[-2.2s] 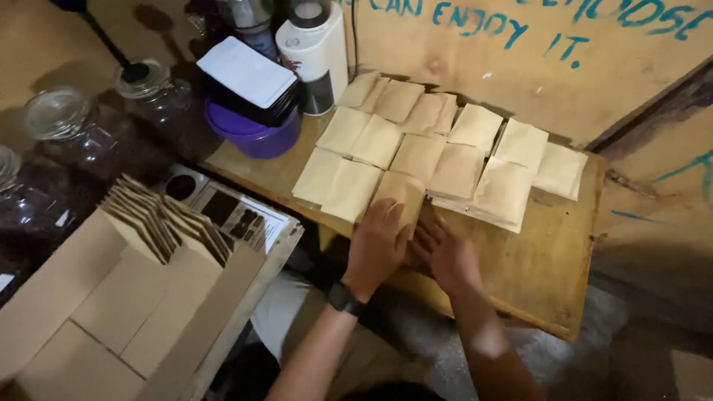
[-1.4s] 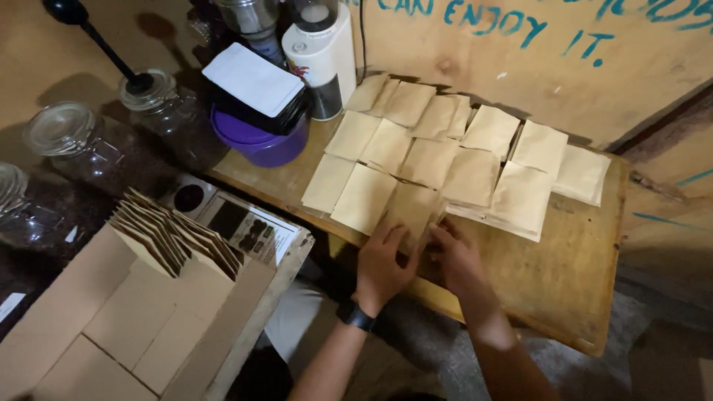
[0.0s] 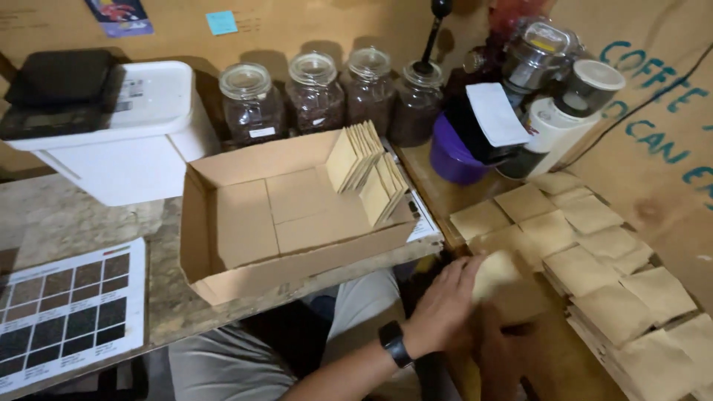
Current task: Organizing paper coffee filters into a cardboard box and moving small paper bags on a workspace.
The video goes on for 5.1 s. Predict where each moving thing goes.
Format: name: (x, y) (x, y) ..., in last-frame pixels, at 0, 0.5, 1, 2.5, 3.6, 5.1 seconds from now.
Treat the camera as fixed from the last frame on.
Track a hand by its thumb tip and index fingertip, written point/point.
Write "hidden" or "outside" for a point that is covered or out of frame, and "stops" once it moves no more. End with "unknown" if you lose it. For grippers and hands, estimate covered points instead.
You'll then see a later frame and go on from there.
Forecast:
stack of brown paper bags: (507, 287) (390, 257) (273, 209) (284, 233) (262, 237) (265, 234)
single brown paper bag: hidden hidden hidden hidden (274, 162) (332, 160)
left hand: (447, 305)/(485, 254) (378, 287)/(361, 226) (286, 248)/(260, 182) (267, 264)/(282, 208) (291, 195)/(260, 148) (314, 197)/(313, 174)
right hand: (491, 306)/(501, 292) (373, 290)/(399, 257) (267, 252)/(275, 205) (289, 232)/(300, 219) (277, 230)/(302, 236) (287, 226)/(305, 233)

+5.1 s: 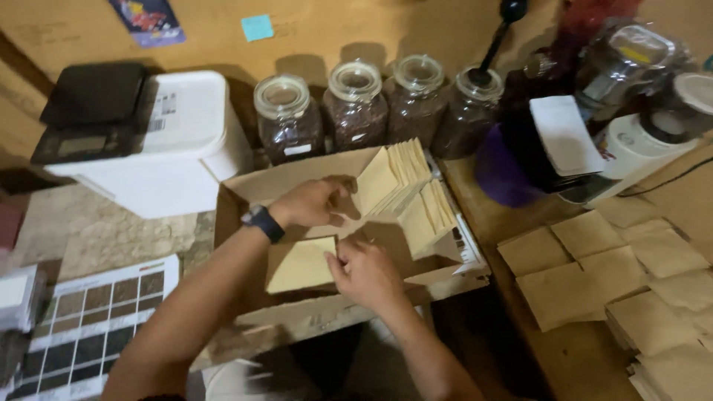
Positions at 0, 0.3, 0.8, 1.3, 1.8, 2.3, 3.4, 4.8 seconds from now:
single brown paper bag: hidden hidden (309, 253) (347, 177) (373, 179) (372, 178) (369, 183) hidden
single brown paper bag: hidden hidden hidden hidden hidden hidden (315, 261) (373, 182)
left hand: (355, 224)/(353, 195) (310, 296)/(324, 237) (302, 289)/(325, 215) (362, 221)/(343, 146) (369, 220)/(350, 166) (369, 216)/(360, 173) (295, 293)/(323, 228) (359, 217)/(357, 181)
right hand: (327, 257)/(345, 265) (342, 247)/(352, 259) stops

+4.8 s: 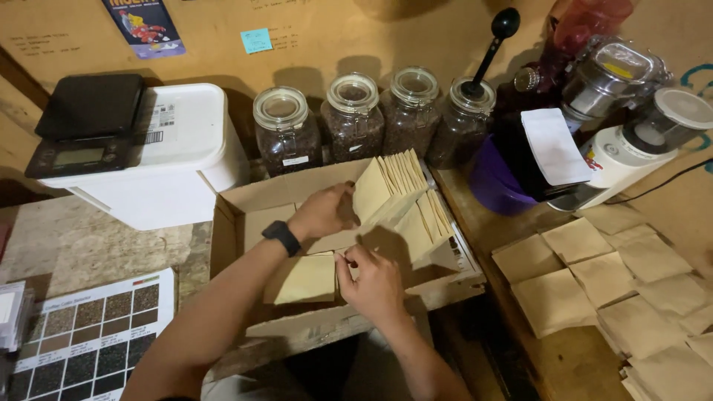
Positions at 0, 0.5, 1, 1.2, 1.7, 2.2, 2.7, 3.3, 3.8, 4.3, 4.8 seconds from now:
stack of brown paper bags: (308, 278) (315, 284) (307, 300) (301, 295) (311, 282) (308, 277) (308, 278) (313, 276) (306, 280) stops
single brown paper bag: hidden hidden (306, 258) (307, 234) (356, 183) (367, 194) stops
single brown paper bag: hidden hidden hidden hidden hidden hidden hidden hidden (318, 248) (363, 235) (418, 231)
left hand: (357, 227)/(354, 191) (294, 293)/(299, 268) (304, 306)/(303, 231) (313, 279)/(302, 213) (381, 220)/(360, 166) (367, 231)/(349, 178) (361, 226)/(348, 184) (295, 298)/(313, 255) (303, 285)/(312, 227) (363, 277)/(361, 217) (423, 266)/(406, 209)
right hand: (338, 257)/(347, 264) (338, 254)/(349, 260) (341, 257)/(352, 265) (344, 258)/(350, 264) (342, 259)/(350, 265) (339, 256)/(349, 263) (341, 256)/(349, 264) (341, 252)/(348, 259) (341, 252)/(350, 259) (368, 267)/(364, 275) (452, 270)/(463, 252)

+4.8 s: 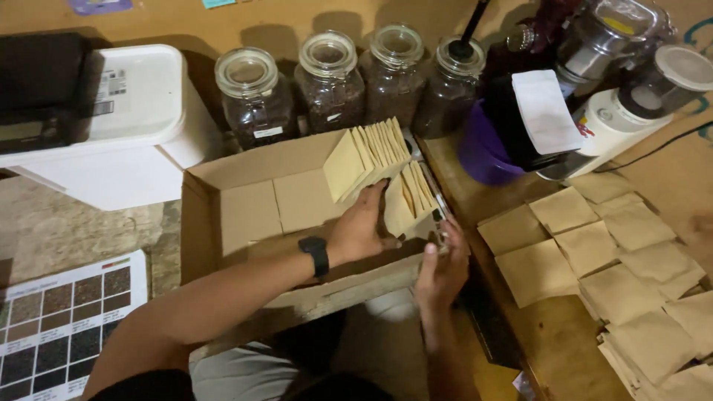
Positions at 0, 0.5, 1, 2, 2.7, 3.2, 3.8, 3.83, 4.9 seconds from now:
stack of brown paper bags: (273, 247) (273, 247) (286, 265) hidden hidden hidden hidden hidden hidden
single brown paper bag: hidden hidden hidden (389, 201) (396, 206) (399, 212) stops
left hand: (401, 241)/(385, 182) (398, 243)/(383, 192) (303, 272)/(310, 235) (394, 238)/(378, 172) (396, 242)/(380, 188) (377, 239)/(388, 226) (477, 349)/(472, 344) (483, 353)/(478, 349) (592, 369)/(581, 363)
right hand: (431, 245)/(443, 225) (413, 262)/(457, 236) (409, 261)/(456, 239) (410, 261)/(453, 236) (408, 265)/(448, 242) (409, 265)/(445, 243) (553, 375)/(588, 366) (592, 395)/(619, 386) outside

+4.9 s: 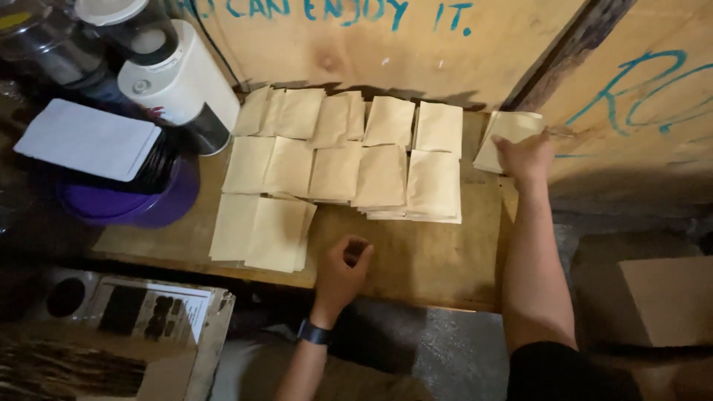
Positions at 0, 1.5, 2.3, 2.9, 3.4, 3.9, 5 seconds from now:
stack of brown paper bags: (507, 140) (365, 215) (366, 218) (370, 219) (291, 381) outside outside
stack of brown paper bags: (439, 128) (441, 126) (459, 122) (532, 119) hidden hidden outside
left hand: (371, 245)/(368, 246) (373, 236)/(369, 231) (377, 234)/(371, 238) (378, 235)/(364, 242) outside/(300, 371) outside outside
right hand: (495, 140)/(539, 136) (419, 133)/(461, 127) (428, 115)/(466, 122) (543, 114)/(529, 99) unknown

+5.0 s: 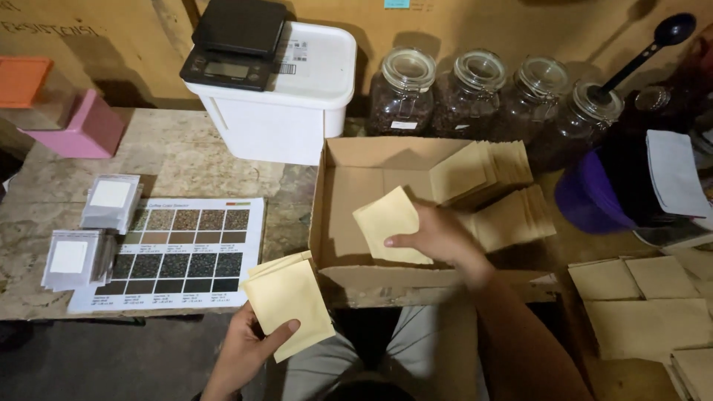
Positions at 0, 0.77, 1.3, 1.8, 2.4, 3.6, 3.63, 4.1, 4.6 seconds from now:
stack of brown paper bags: (289, 305) (297, 302) (329, 205) (354, 191) (359, 187) stops
stack of brown paper bags: (392, 226) (386, 234) (393, 236) (426, 229) stops
single brown paper bag: hidden hidden (397, 225) (457, 228) (467, 226) (503, 227) (505, 227) (509, 226) (509, 220)
left hand: (295, 323)/(291, 298) (304, 321)/(297, 297) (342, 223)/(306, 176) (338, 209)/(341, 165) (461, 207)/(439, 213) (483, 260)/(477, 226) (485, 260)/(478, 227) (481, 263)/(482, 233) (435, 221)/(438, 208)
right hand: (386, 244)/(396, 191) (380, 252)/(407, 222) (402, 238)/(413, 225) (472, 224)/(467, 211) (471, 227)/(470, 209) (538, 248)/(534, 241) (538, 248)/(535, 241) (553, 314)/(560, 295) (690, 379)/(664, 351)

